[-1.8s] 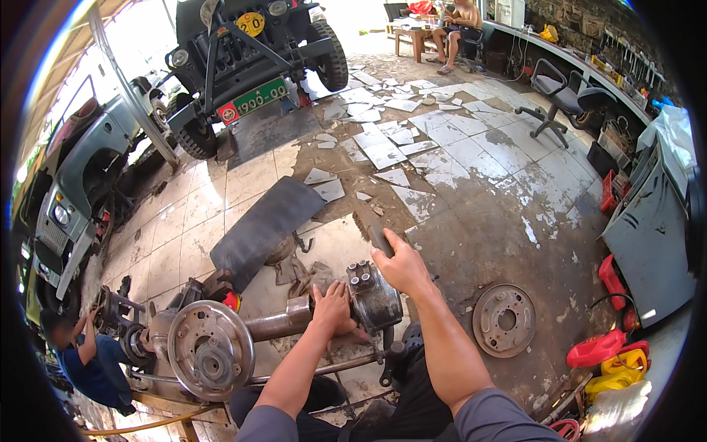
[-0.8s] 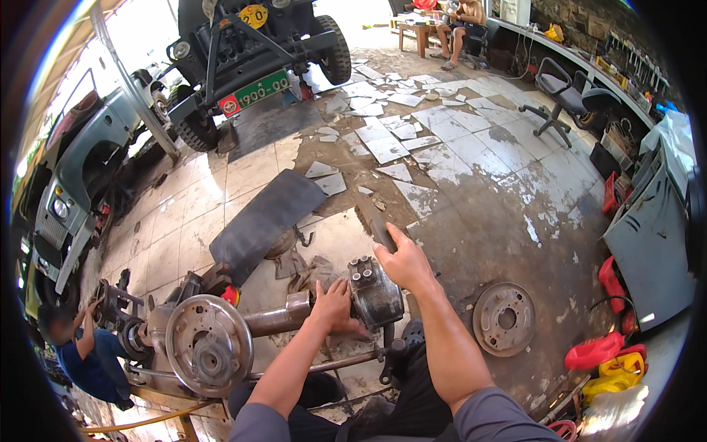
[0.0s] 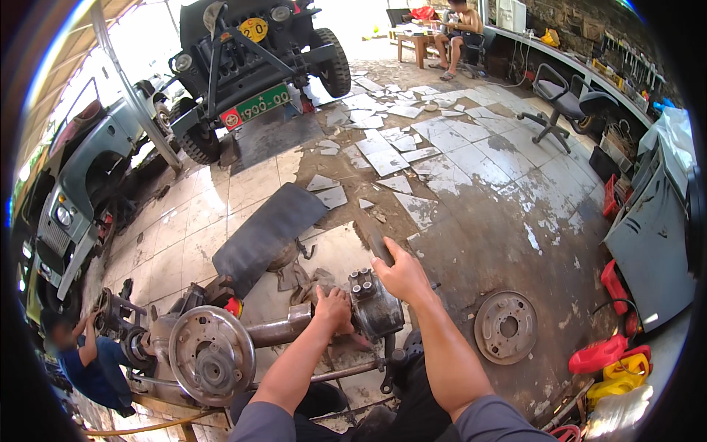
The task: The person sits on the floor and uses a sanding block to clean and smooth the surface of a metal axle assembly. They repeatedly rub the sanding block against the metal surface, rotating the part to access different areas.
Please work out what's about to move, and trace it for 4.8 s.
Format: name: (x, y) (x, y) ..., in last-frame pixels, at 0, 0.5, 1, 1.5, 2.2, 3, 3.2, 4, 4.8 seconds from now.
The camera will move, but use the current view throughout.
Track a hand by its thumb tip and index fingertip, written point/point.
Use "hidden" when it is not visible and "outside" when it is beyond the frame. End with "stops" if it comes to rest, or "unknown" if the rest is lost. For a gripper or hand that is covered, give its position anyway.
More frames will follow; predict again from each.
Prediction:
left hand: (349, 330)/(345, 295) (351, 324)/(347, 293) (349, 329)/(347, 291) (355, 327)/(349, 302) (360, 339)/(352, 304) (350, 332)/(348, 297) (347, 339)/(342, 300) (353, 332)/(345, 294) (362, 336)/(349, 297)

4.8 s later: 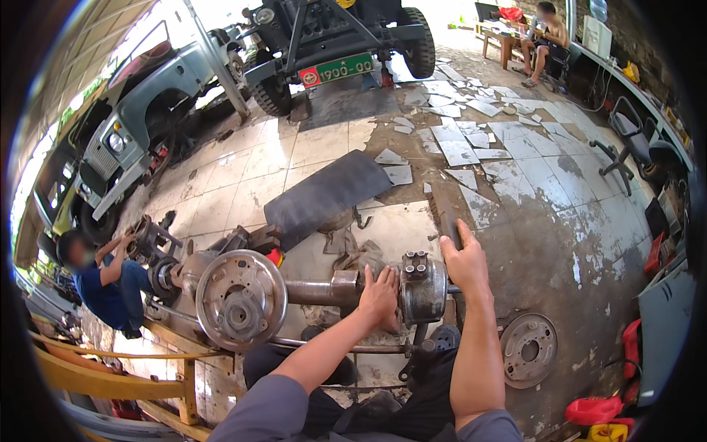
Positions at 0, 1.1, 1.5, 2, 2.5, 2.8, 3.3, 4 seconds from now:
left hand: (396, 317)/(396, 275) (405, 304)/(403, 277) (392, 308)/(395, 284) (390, 308)/(392, 279) (387, 310)/(394, 276) (387, 311)/(390, 272) stops
right hand: (446, 238)/(462, 223) (453, 238)/(465, 222) (442, 241)/(458, 222) (441, 242)/(459, 226) (438, 244)/(457, 226) (438, 244)/(458, 225) (439, 245)/(458, 225) (432, 245)/(452, 225)

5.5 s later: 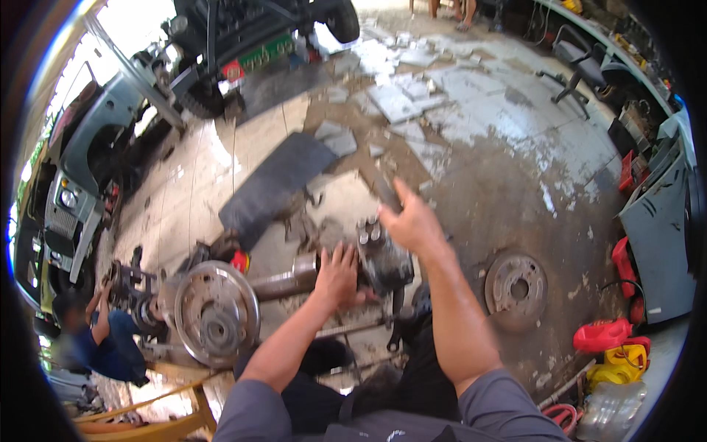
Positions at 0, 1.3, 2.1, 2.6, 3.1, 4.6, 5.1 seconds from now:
wooden-handled wire brush: (386, 190) (378, 186) (385, 179) (381, 182) (378, 185) (353, 224) (353, 242)
left hand: (363, 295)/(354, 251) (360, 270)/(356, 242) (364, 288)/(357, 251) (364, 290)/(356, 252) (365, 286)/(358, 249) (270, 254)/(275, 251) (274, 259)/(279, 255)
right hand: (384, 208)/(402, 183) (384, 207)/(400, 180) (390, 203)/(406, 177) (387, 205)/(404, 177) (383, 208)/(398, 180) (365, 256)/(367, 228) (370, 281)/(374, 249)

